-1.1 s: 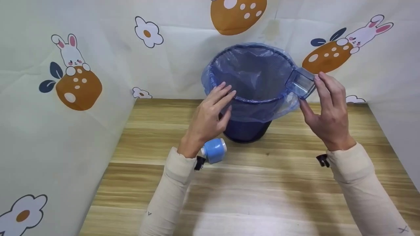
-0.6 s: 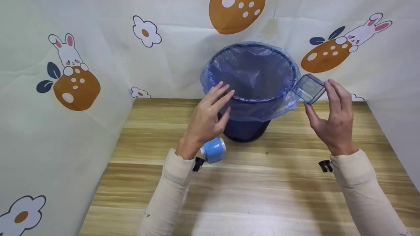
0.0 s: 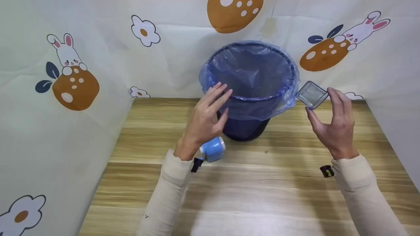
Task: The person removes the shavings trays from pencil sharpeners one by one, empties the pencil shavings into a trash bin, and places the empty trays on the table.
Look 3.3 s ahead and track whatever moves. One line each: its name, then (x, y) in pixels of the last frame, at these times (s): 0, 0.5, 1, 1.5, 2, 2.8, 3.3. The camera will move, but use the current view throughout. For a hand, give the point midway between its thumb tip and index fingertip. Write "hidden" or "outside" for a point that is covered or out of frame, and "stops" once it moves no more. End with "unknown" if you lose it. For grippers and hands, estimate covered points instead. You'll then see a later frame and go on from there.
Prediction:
clear gray plastic shavings tray: (312, 95) (305, 106) (296, 118) (289, 125) (284, 136) (280, 144) (280, 146)
left hand: (227, 101) (226, 103) (221, 107) (216, 113) (211, 120) (205, 125) (204, 127)
right hand: (316, 101) (308, 111) (299, 123) (293, 130) (288, 140) (283, 147) (283, 149)

